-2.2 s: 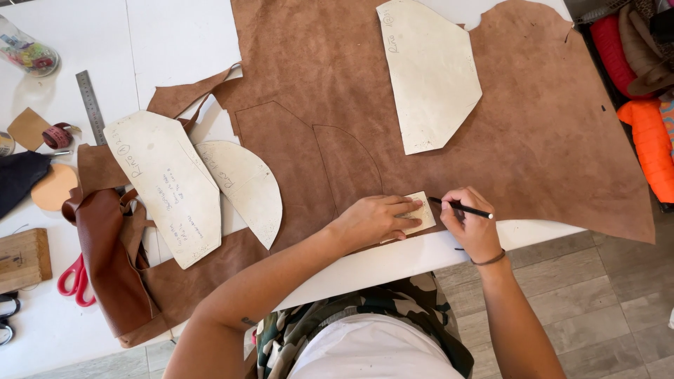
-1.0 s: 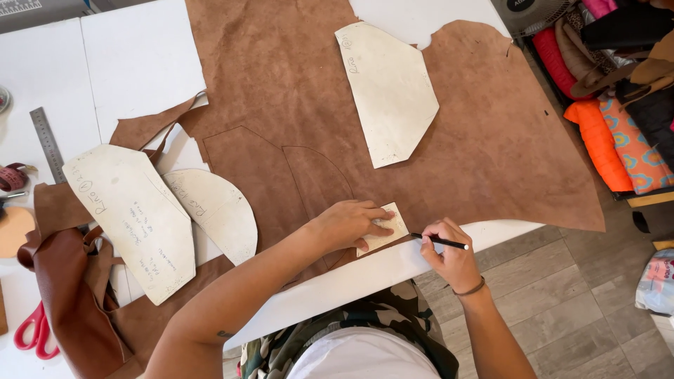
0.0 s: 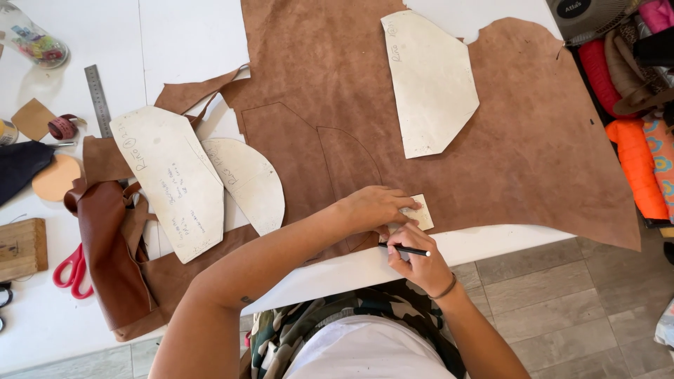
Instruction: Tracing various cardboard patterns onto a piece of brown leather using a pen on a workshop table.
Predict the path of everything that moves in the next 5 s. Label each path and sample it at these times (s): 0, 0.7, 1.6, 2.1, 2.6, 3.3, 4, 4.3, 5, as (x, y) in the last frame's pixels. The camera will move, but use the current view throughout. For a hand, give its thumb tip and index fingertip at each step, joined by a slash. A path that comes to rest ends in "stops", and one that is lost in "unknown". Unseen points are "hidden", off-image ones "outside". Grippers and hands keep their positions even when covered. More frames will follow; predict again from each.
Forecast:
black pen: (405, 249) (440, 201) (421, 199) (416, 212) (412, 231) (432, 224) (436, 171) (428, 172) (428, 174)
small four-sided cardboard pattern: (412, 216) (403, 217) (404, 217) (401, 219) (405, 211) (406, 214) (407, 171) (402, 173) (404, 167)
left hand: (382, 240)/(409, 224) (421, 260)/(407, 224) (415, 256)/(415, 226) (413, 263)/(418, 230) (407, 262)/(413, 235) (419, 254)/(410, 243) (381, 192)/(384, 176) (392, 197)/(393, 178) (400, 193)/(401, 171)
right hand: (390, 246)/(391, 248) (424, 202)/(419, 198) (406, 201)/(406, 199) (404, 215)/(403, 214) (400, 237)/(399, 236) (417, 241)/(416, 217) (414, 176)/(425, 154) (407, 178)/(417, 151) (407, 191)/(406, 164)

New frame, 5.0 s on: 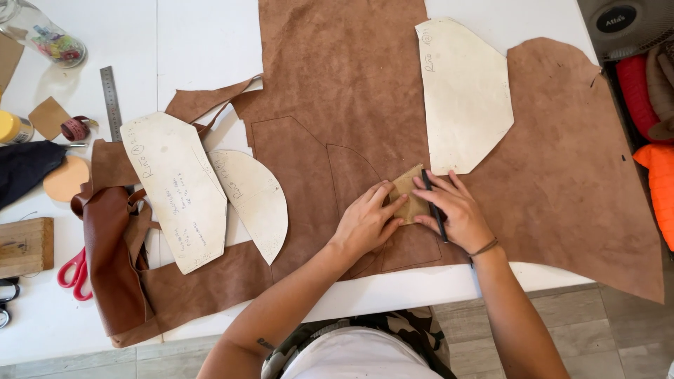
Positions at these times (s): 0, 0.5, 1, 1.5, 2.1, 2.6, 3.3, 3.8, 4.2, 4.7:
black pen: (434, 205) (432, 208) (442, 203) (444, 204) (441, 203) (440, 204) (442, 202) (440, 203) (444, 180) (423, 171)
left hand: (403, 220)/(406, 198) (397, 240)/(385, 193) (400, 236)/(403, 211) (400, 237)/(404, 214) (399, 237)/(402, 212) (412, 226)/(409, 204) (440, 248)/(415, 206) (440, 253)/(415, 206) (442, 253)/(424, 198) (441, 250)/(421, 205)
right hand: (410, 220)/(412, 192) (409, 221)/(412, 194) (422, 207)/(419, 192) (420, 212)/(420, 196) (418, 210)/(418, 193) (418, 209)/(419, 197) (422, 204)/(420, 196) (421, 203)/(419, 196) (429, 174)/(414, 172) (401, 177)/(402, 175)

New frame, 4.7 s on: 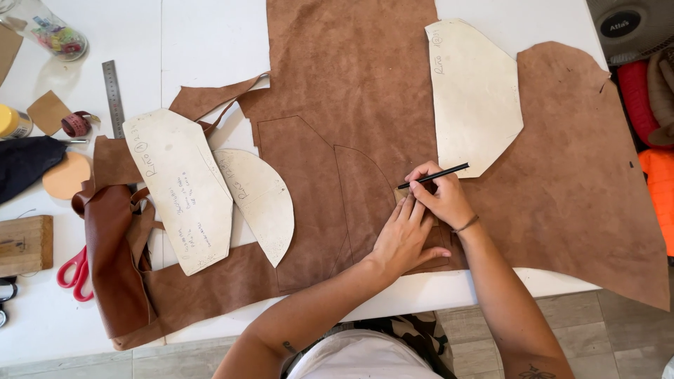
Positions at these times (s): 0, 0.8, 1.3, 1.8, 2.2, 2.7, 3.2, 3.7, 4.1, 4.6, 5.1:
black pen: (433, 176) (462, 164) (474, 169) (457, 187) (455, 200) (464, 247) (475, 253) (422, 211) (418, 211) (426, 231) (431, 260)
small four-sided cardboard pattern: (410, 197) (417, 197) (422, 202) (423, 203) (422, 205) (423, 206) (418, 209) (418, 194) (417, 193) (415, 202) (416, 207)
left hand: (449, 255)/(430, 209) (449, 251)/(433, 204) (428, 215)/(429, 194) (427, 224)/(425, 191) (426, 225)/(424, 190) (425, 227)/(423, 192) (413, 206)/(419, 197) (408, 192)/(424, 198) (409, 194)/(424, 191) stops
right hand: (411, 181)/(411, 179) (436, 168)/(439, 166) (450, 167)/(453, 163) (445, 178)/(447, 176) (444, 193)/(445, 191) (452, 238)/(454, 237) (461, 237)/(460, 237) (410, 206)/(411, 203) (407, 203)/(409, 201) (410, 222)/(412, 220) (415, 248)/(418, 247)

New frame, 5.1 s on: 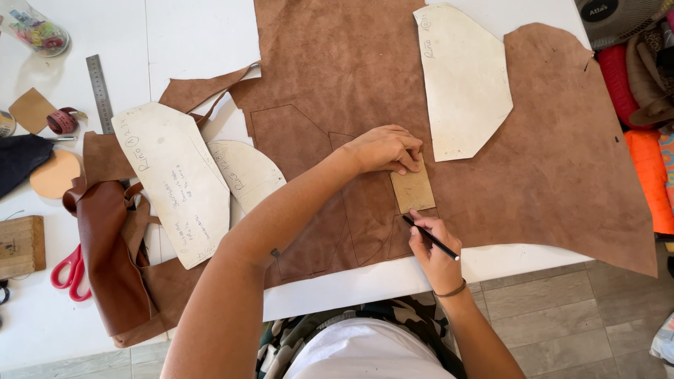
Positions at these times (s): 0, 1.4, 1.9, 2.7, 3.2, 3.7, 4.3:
black pen: (431, 237) (514, 126) (495, 116) (350, 63) (345, 60) (346, 61) (336, 65)
small four-sided cardboard pattern: (413, 186) (312, 197) stops
large cream six-sided cardboard pattern: (463, 82) (466, 78) (452, 47) (303, 30) stops
left hand: (405, 177)/(419, 172) (296, 130)/(275, 91) (268, 105)/(271, 89) (301, 80)/(297, 56) (292, 78)/(290, 57) (289, 73)/(288, 57) (288, 80)/(286, 57)
right hand: (414, 226)/(417, 225) (484, 122)/(504, 124) (469, 108)/(486, 109) (318, 74)/(338, 58) (319, 74)/(336, 57) (318, 76)/(337, 66) (308, 78)/(326, 60)

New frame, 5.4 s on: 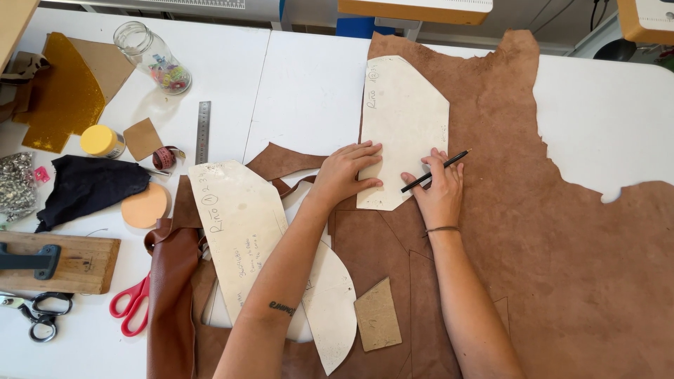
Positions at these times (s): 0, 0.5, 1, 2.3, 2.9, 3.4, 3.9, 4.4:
black pen: (434, 172) (434, 172) (432, 176) (435, 172) (431, 174) (433, 174) (457, 126) (416, 45)
large cream six-sided cardboard pattern: (403, 132) (404, 131) (404, 135) (405, 135) (403, 139) (405, 140) (404, 143) (403, 148)
left hand: (382, 185)/(381, 159) (386, 170)/(389, 147) (417, 112)/(398, 88) (416, 125)/(400, 94) (408, 118)/(397, 93) (414, 99)/(393, 73) (416, 99)/(403, 76) (412, 103)/(403, 75)
right hand: (401, 175)/(423, 162) (413, 170)/(423, 166) (412, 174)/(420, 171) (401, 175)/(426, 159) (398, 178)/(422, 162) (402, 176)/(423, 164) (462, 114)/(448, 101) (404, 44)/(396, 46)

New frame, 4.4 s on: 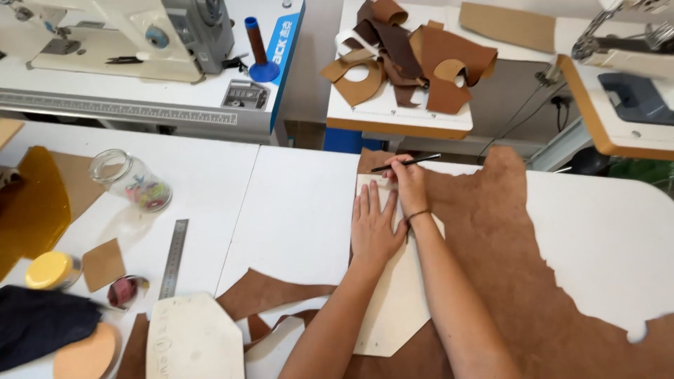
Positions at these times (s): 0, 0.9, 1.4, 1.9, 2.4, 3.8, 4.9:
black pen: (405, 163) (399, 165) (393, 165) (415, 166) (426, 169) (472, 217) (473, 232)
large cream six-sided cardboard pattern: (398, 267) (403, 251) (403, 248) (405, 241) (404, 242) (402, 250) (400, 252)
left hand: (405, 221)/(394, 191) (405, 216)/(395, 186) (406, 216)/(396, 187) (410, 209)/(397, 183) (416, 212)/(399, 183) (424, 221)/(402, 188) (438, 296)/(431, 231)
right hand: (393, 161)/(385, 162) (390, 162)/(387, 163) (384, 163)/(381, 163) (404, 163)/(403, 165) (414, 165)/(411, 168) (459, 212)/(458, 213) (464, 227)/(465, 228)

